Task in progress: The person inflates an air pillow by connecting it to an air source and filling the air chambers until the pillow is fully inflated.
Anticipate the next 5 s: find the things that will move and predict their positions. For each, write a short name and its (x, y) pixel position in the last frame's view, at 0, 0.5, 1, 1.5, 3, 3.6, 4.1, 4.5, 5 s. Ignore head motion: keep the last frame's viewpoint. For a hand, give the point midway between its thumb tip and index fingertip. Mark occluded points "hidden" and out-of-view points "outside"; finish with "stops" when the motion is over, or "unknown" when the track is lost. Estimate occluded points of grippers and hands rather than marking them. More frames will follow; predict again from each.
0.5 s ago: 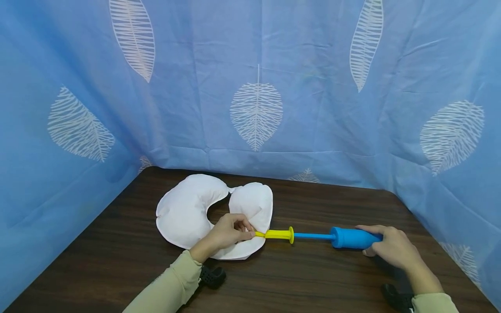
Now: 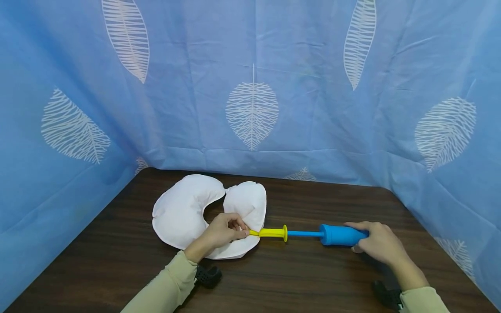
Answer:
blue and yellow hand air pump: (325, 235) (301, 235) (311, 234) (329, 233) (320, 233) (303, 234) (301, 234) (314, 234) (327, 235)
right hand: (355, 235) (324, 237) (336, 234) (358, 232) (348, 231) (325, 234) (322, 235) (341, 234) (356, 235)

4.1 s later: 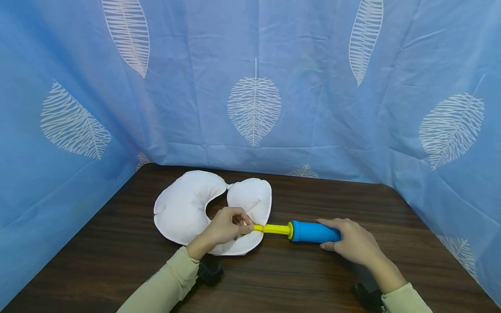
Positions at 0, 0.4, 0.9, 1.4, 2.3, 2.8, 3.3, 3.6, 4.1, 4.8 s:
blue and yellow hand air pump: (302, 231) (315, 232) (328, 232) (308, 231) (305, 232) (321, 232) (311, 231) (301, 232) (302, 233) (315, 231)
right hand: (324, 233) (343, 231) (358, 233) (332, 233) (329, 234) (349, 231) (336, 233) (323, 234) (323, 234) (342, 231)

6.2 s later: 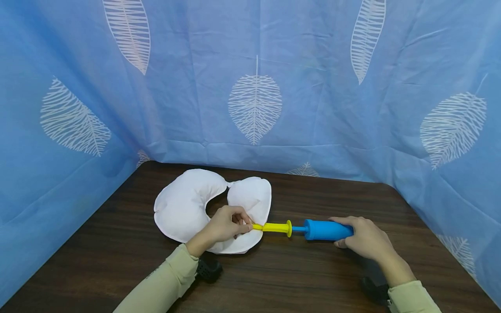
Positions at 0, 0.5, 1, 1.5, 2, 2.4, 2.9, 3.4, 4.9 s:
blue and yellow hand air pump: (312, 230) (321, 231) (299, 230) (302, 231) (322, 231) (319, 230) (300, 231) stops
right hand: (338, 230) (348, 230) (319, 232) (325, 231) (351, 230) (345, 231) (321, 232) stops

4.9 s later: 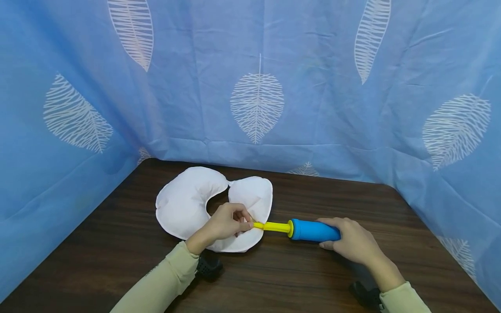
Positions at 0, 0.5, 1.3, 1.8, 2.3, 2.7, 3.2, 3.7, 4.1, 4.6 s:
blue and yellow hand air pump: (303, 230) (319, 229) (300, 230) (304, 231) (322, 230) (315, 230) (302, 232) (303, 232) (316, 232) (327, 230)
right hand: (323, 232) (346, 230) (322, 233) (324, 233) (349, 230) (341, 231) (323, 234) (324, 234) (342, 233) (357, 231)

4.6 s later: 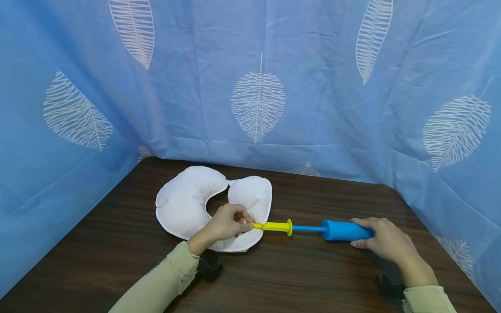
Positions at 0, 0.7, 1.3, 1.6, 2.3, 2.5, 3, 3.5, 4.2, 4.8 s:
blue and yellow hand air pump: (327, 230) (302, 231) (314, 230) (322, 231) (302, 230) (302, 230) (308, 230) (322, 230) (303, 230) (304, 231)
right hand: (356, 231) (323, 233) (339, 231) (349, 230) (322, 231) (323, 231) (330, 230) (348, 228) (323, 231) (324, 231)

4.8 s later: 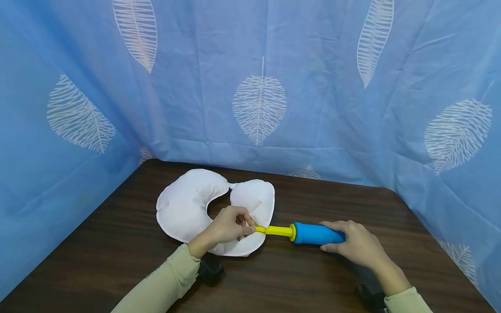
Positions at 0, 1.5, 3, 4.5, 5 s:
blue and yellow hand air pump: (305, 234) (304, 233) (303, 233) (319, 232) (304, 232)
right hand: (326, 234) (323, 233) (324, 235) (345, 232) (324, 234)

